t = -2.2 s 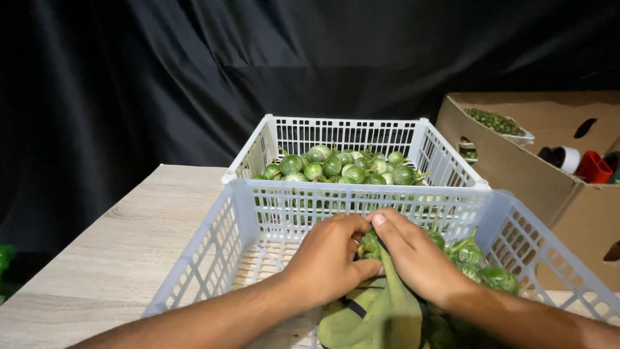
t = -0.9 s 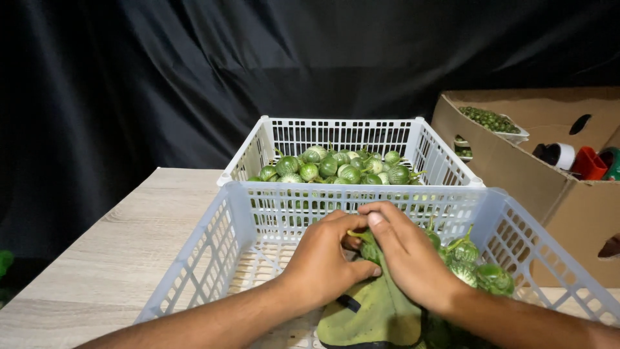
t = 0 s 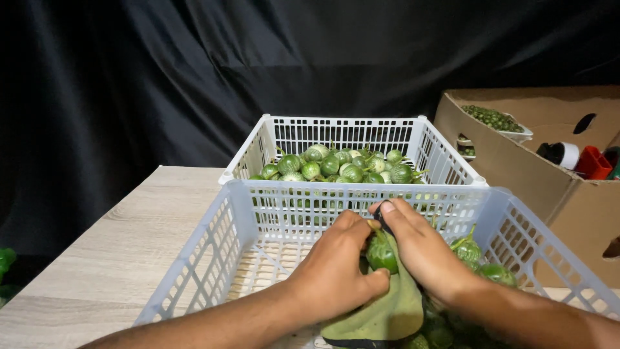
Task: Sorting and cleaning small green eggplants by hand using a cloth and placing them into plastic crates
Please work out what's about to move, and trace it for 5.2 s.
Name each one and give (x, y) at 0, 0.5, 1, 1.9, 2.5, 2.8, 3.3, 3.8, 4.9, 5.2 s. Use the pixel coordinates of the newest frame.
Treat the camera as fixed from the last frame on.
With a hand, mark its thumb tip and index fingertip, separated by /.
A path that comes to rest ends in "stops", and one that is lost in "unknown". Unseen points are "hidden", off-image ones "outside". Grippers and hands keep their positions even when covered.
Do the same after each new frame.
small round green eggplant: (382, 251) (386, 258) (382, 247) (389, 229) (380, 228) (390, 250) (392, 252) (385, 250) (372, 229) (382, 240)
green cloth with black trim: (384, 308) (387, 309) (384, 305) (379, 291) (375, 290) (379, 306) (382, 307) (392, 300) (373, 292) (381, 300)
left hand: (384, 274)/(381, 240) (395, 288)/(390, 236) (392, 272)/(382, 223) (389, 244)/(382, 216) (387, 255)/(382, 203) (391, 278)/(396, 220) (396, 281)/(398, 222) (389, 279)/(389, 221) (371, 250)/(377, 205) (389, 269)/(385, 213)
right hand: (385, 203)/(365, 212) (387, 203)/(367, 217) (385, 203)/(370, 206) (394, 199)/(384, 200) (394, 199)/(362, 220) (395, 199)/(369, 228) (395, 194)/(384, 201) (385, 198)/(389, 238) (389, 192)/(349, 213) (401, 186)/(359, 206)

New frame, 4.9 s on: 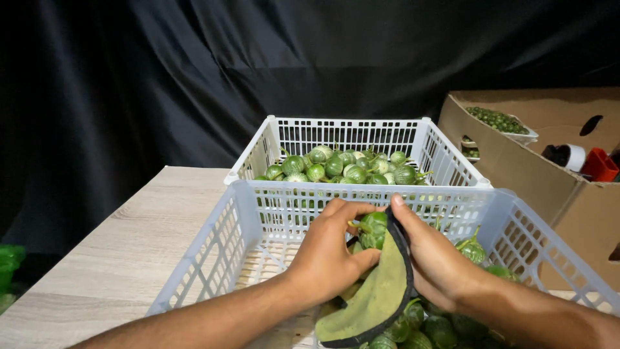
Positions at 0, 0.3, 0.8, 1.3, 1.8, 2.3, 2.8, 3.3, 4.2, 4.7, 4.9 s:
small round green eggplant: (374, 231) (384, 242) (377, 230) (391, 247) (378, 230) (389, 249) (387, 244) (382, 237) (388, 253) stops
green cloth with black trim: (376, 294) (383, 302) (379, 295) (389, 307) (380, 295) (389, 308) (386, 306) (383, 303) (387, 310) stops
left hand: (373, 252)/(379, 207) (392, 271)/(388, 215) (381, 255)/(386, 207) (396, 277)/(395, 222) (378, 255)/(386, 209) (400, 281)/(391, 227) (396, 274)/(386, 220) (392, 266)/(381, 216) (400, 284)/(389, 231) (402, 285)/(387, 236) (400, 285)/(387, 237)
right hand: (392, 194)/(352, 215) (403, 188)/(362, 208) (397, 190)/(349, 211) (405, 190)/(366, 209) (398, 190)/(348, 217) (401, 189)/(360, 213) (384, 196)/(354, 214) (380, 200)/(358, 212) (380, 202)/(349, 215) (373, 210)/(350, 217) (374, 211)/(358, 212)

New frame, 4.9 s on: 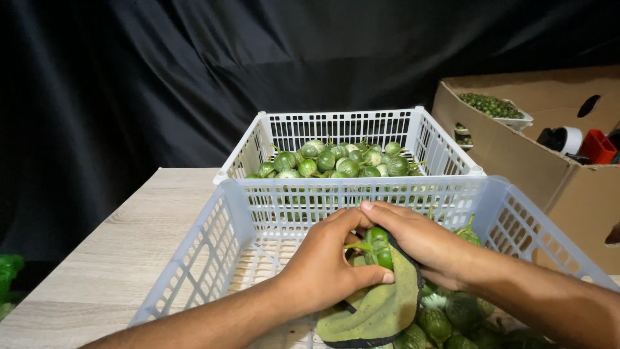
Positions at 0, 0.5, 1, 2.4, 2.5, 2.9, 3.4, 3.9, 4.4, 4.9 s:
small round green eggplant: (379, 248) (380, 248) (376, 239) (389, 243) (389, 243) (391, 256) (398, 270) (402, 282) (401, 267) (417, 274)
green cloth with black trim: (380, 306) (381, 307) (378, 300) (386, 302) (387, 302) (389, 310) (394, 316) (393, 325) (390, 314) (397, 314)
left hand: (392, 278)/(378, 230) (393, 281)/(380, 228) (388, 264)/(378, 233) (401, 272)/(384, 227) (400, 273)/(383, 226) (398, 289)/(391, 230) (403, 303)/(396, 245) (405, 315)/(398, 257) (403, 296)/(399, 241) (414, 307)/(416, 244)
right hand: (363, 204)/(349, 205) (365, 197)/(340, 217) (369, 193)/(343, 217) (379, 186)/(355, 218) (378, 187)/(355, 217) (379, 188)/(355, 215) (372, 191)/(347, 224) (360, 209)/(340, 250) (377, 186)/(352, 219) (385, 182)/(358, 221)

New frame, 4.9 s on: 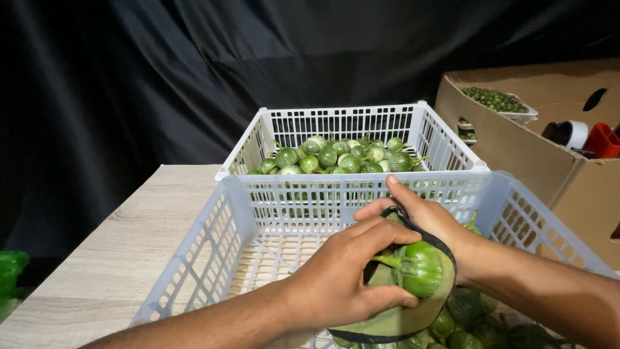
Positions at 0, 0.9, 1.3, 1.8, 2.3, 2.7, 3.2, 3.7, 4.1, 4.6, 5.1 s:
small round green eggplant: (419, 269) (427, 277) (424, 283) (419, 287) (417, 288) (417, 289) (414, 273) (400, 251) (394, 245) (396, 254) (402, 263)
green cloth with black trim: (399, 310) (402, 315) (398, 320) (395, 324) (394, 325) (394, 326) (394, 312) (393, 300) (389, 297) (390, 305) (393, 306)
left hand: (416, 303)/(418, 240) (417, 316)/(421, 247) (411, 320)/(419, 253) (407, 326)/(419, 258) (406, 328)/(418, 262) (405, 328)/(418, 264) (401, 306)/(415, 245) (398, 285)/(394, 228) (397, 276)/(388, 223) (397, 287)/(393, 233) (396, 294)/(400, 237)
right hand: (387, 178)/(360, 217) (377, 183)/(356, 228) (371, 187)/(355, 235) (366, 199)/(358, 238) (364, 198)/(355, 237) (364, 200)/(356, 238) (377, 182)/(355, 226) (383, 176)/(357, 212) (377, 183)/(356, 216) stops

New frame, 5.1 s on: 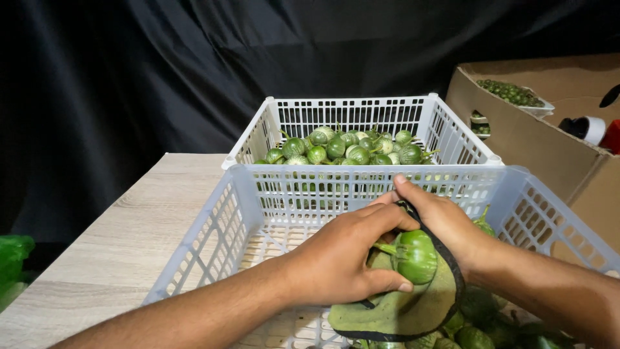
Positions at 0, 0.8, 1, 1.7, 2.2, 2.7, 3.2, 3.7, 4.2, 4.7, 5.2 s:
small round green eggplant: (415, 257) (414, 264) (418, 264) (426, 260) (404, 226) (398, 227) (411, 227) (383, 218) (405, 237) (388, 228) (391, 227)
green cloth with black trim: (403, 301) (403, 306) (404, 307) (405, 301) (397, 288) (393, 292) (401, 287) (382, 292) (397, 293) stops
left hand: (409, 288)/(415, 230) (406, 298)/(413, 240) (413, 297)/(420, 236) (417, 294)/(423, 234) (407, 255)/(395, 208) (402, 257)/(395, 208) (408, 260)/(404, 201) (390, 244)/(381, 197) (403, 270)/(406, 212) (378, 258)/(389, 192) (399, 261)/(402, 202)
right hand: (393, 177)/(371, 209) (380, 187)/(360, 227) (385, 179)/(364, 217) (397, 168)/(370, 207) (406, 164)/(374, 197) (400, 174)/(376, 203) (400, 173)/(383, 198) (394, 184)/(366, 192) (398, 171)/(378, 205) (394, 178)/(367, 196) (403, 173)/(370, 187)

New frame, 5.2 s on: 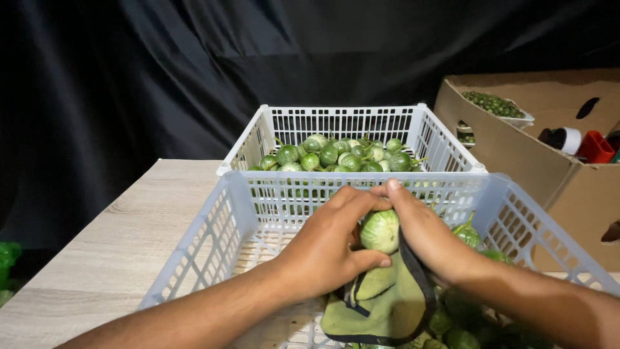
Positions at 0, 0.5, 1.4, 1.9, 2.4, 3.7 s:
small round green eggplant: (380, 232) (378, 219) (388, 222) (370, 220) (400, 232) (368, 237)
left hand: (388, 264)/(390, 207) (399, 248)/(382, 201) (385, 241)/(389, 199) (389, 251)/(386, 202) (401, 258)/(405, 204) (389, 255)/(368, 217)
right hand: (391, 180)/(360, 193) (387, 178)/(366, 194) (420, 171)/(378, 188) (368, 209)/(365, 174) (419, 166)/(371, 183) (364, 206)/(364, 187)

